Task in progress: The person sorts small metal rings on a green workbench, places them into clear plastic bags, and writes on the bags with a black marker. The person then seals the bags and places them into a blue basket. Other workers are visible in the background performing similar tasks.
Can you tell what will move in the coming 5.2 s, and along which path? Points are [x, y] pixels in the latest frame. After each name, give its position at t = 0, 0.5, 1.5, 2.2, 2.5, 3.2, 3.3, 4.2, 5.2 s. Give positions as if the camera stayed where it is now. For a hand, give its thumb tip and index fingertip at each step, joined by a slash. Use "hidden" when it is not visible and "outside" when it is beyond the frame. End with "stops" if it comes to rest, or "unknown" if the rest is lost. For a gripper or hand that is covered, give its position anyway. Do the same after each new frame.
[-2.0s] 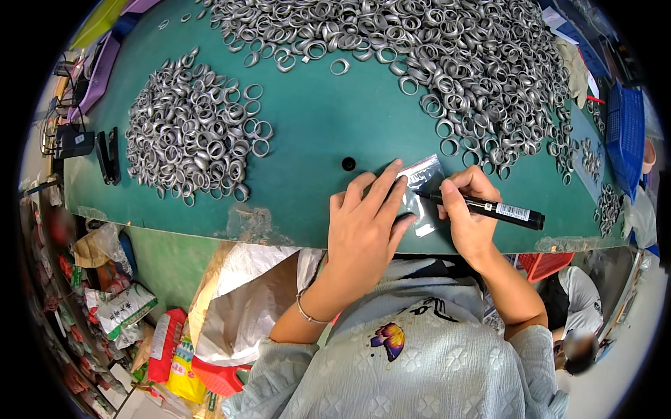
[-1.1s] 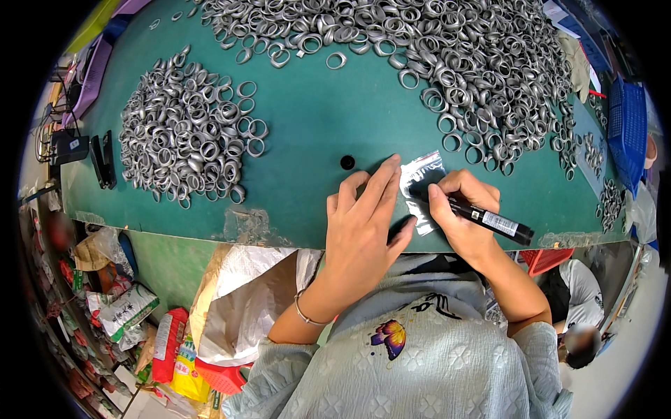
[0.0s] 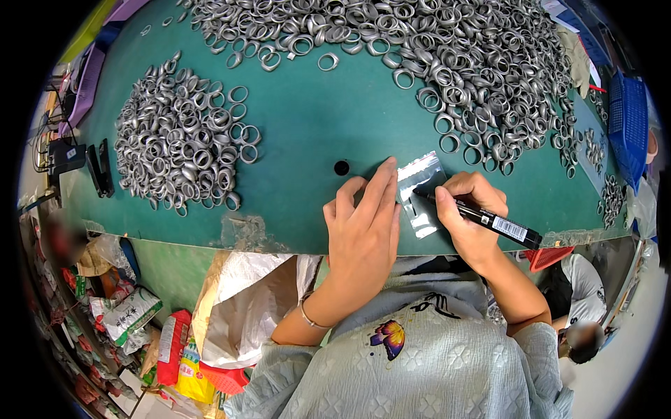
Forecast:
black marker pen: [480, 217] [482, 221] [484, 219] [498, 212] [493, 215] [500, 212] [496, 214] [507, 205] [480, 225]
left hand: [392, 211]/[391, 175] [388, 209]/[391, 176] [415, 225]/[406, 176] stops
right hand: [434, 192]/[448, 197] [437, 195]/[451, 203] [442, 187]/[455, 198] [459, 182]/[469, 193] [449, 186]/[461, 194] [459, 181]/[470, 191] [458, 180]/[469, 191] [471, 174]/[482, 181] [431, 199]/[442, 201]

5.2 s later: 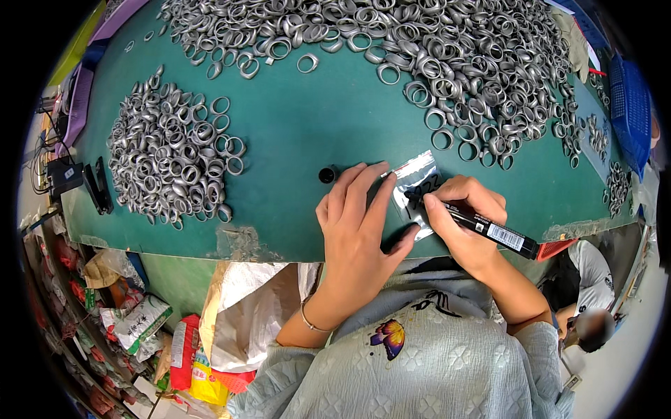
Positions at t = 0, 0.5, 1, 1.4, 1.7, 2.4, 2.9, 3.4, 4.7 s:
black marker pen: [478, 225] [477, 228] [481, 217] [498, 208] [502, 209] [504, 240] [507, 250] [519, 288] [517, 254]
black marker cap: [327, 175] [327, 175] [327, 175] [327, 175] [327, 175] [456, 273] [471, 290] [484, 301] [472, 249]
right hand: [425, 200]/[437, 201] [423, 200]/[435, 201] [433, 193]/[444, 197] [484, 194]/[483, 205] [503, 207]/[502, 208] [521, 269]/[519, 272] [521, 287]/[511, 289] [534, 331]/[499, 334] [583, 282]/[558, 283]

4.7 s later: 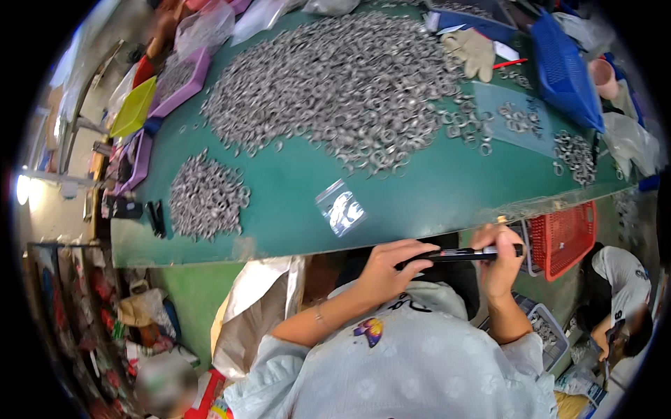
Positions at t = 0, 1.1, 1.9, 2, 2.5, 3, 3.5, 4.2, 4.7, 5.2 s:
black marker pen: [470, 255] [592, 145] stops
black marker cap: [421, 258] [587, 161] [587, 161] [587, 161] hidden hidden hidden hidden hidden hidden
small clear zip bag: [340, 207] [340, 207] [340, 207] [340, 207] [340, 207] [341, 209] [381, 207] [469, 195] [375, 192] [235, 143]
left hand: [420, 264]/[426, 246] [287, 225]/[275, 216] [295, 224]/[289, 213] [296, 224]/[290, 213] [303, 219]/[296, 207] [323, 205]/[316, 201] [359, 199]/[358, 197] [435, 163]/[431, 160] [336, 161]/[335, 159] [227, 135]/[229, 134]
right hand: [501, 234]/[478, 248] [599, 115]/[601, 109] [592, 101]/[604, 106] [595, 103]/[603, 107] [593, 101]/[601, 108] [450, 167]/[453, 154] [396, 211]/[392, 195] [479, 204]/[462, 210] [434, 211]/[424, 209] [407, 191]/[406, 179]

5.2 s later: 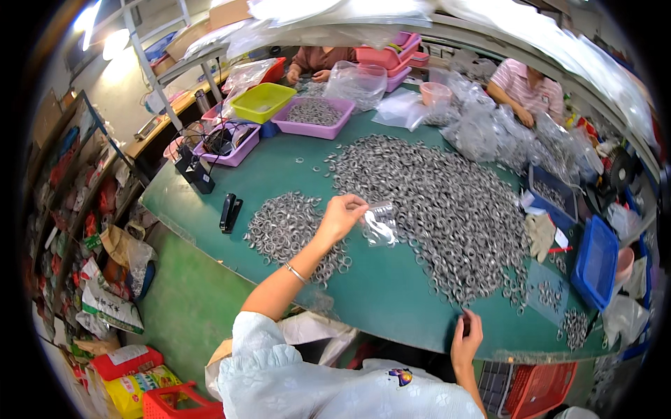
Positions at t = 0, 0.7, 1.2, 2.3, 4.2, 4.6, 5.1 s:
small clear zip bag: [380, 224] [283, 173] [255, 180] [289, 176] stops
left hand: [365, 207]/[365, 207] [271, 171]/[270, 171] [236, 184]/[233, 180] [423, 321]/[433, 298] [450, 344]/[455, 333] [441, 343]/[448, 339] [446, 337]/[455, 338]
right hand: [463, 321]/[467, 312] [460, 325]/[473, 311] [445, 322]/[464, 311] [444, 312]/[448, 300] [460, 343]/[456, 341] [467, 333]/[474, 329] [476, 328]/[481, 322]

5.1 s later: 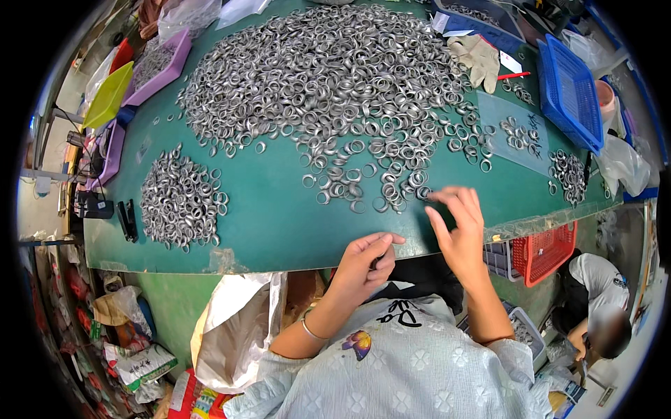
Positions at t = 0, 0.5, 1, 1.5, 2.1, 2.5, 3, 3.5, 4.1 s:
handful of metal rings: [377, 260] [393, 252] [389, 244] [386, 237] [389, 237] [386, 252] [387, 251] [381, 248] [377, 248]
left hand: [388, 241]/[403, 237] [398, 236]/[409, 229] [401, 240]/[408, 224] [402, 234]/[403, 217] [401, 228]/[406, 214] [384, 221]/[400, 230] [396, 232]/[402, 226] [392, 235]/[397, 225] [389, 230]/[394, 218]
right hand: [429, 214]/[432, 203] [422, 226]/[423, 223] [414, 234]/[415, 232] [418, 222]/[415, 225] [419, 216]/[417, 216] [418, 193]/[418, 188] [424, 202]/[427, 193] [413, 212]/[412, 202] [426, 191]/[420, 194]

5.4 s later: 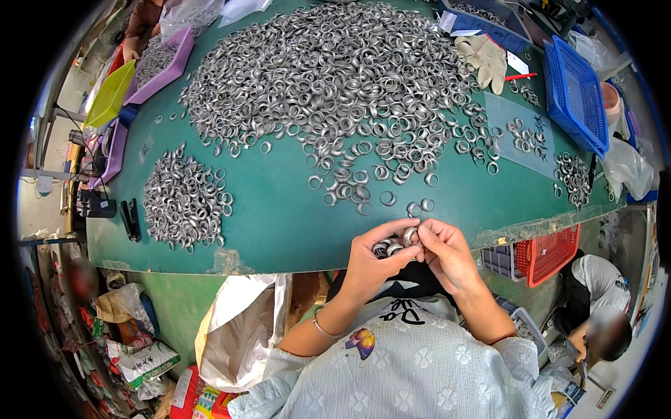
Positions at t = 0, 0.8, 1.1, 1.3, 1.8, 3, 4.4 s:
handful of metal rings: [390, 247] [386, 246] [389, 248] [386, 253] [382, 243] [392, 238] [215, 210]
silver metal ring: [428, 205] [423, 230] [409, 242] hidden hidden hidden hidden
silver metal ring: [413, 209] [413, 209] [413, 209] [413, 209] [399, 236] hidden hidden
silver metal ring: [431, 180] [431, 180] [431, 180] [431, 180] [431, 180] [413, 226] hidden
left hand: [415, 247]/[414, 222] [409, 245]/[412, 223] [412, 248]/[413, 232] [394, 238]/[401, 234] [399, 235]/[404, 227] [410, 239]/[413, 217] [242, 204]/[236, 194]
right hand: [422, 230]/[412, 238] [431, 227]/[424, 234] [424, 234]/[414, 237] [423, 217]/[429, 201] [407, 243]/[407, 234] [424, 222]/[414, 226] [430, 192]/[431, 184]

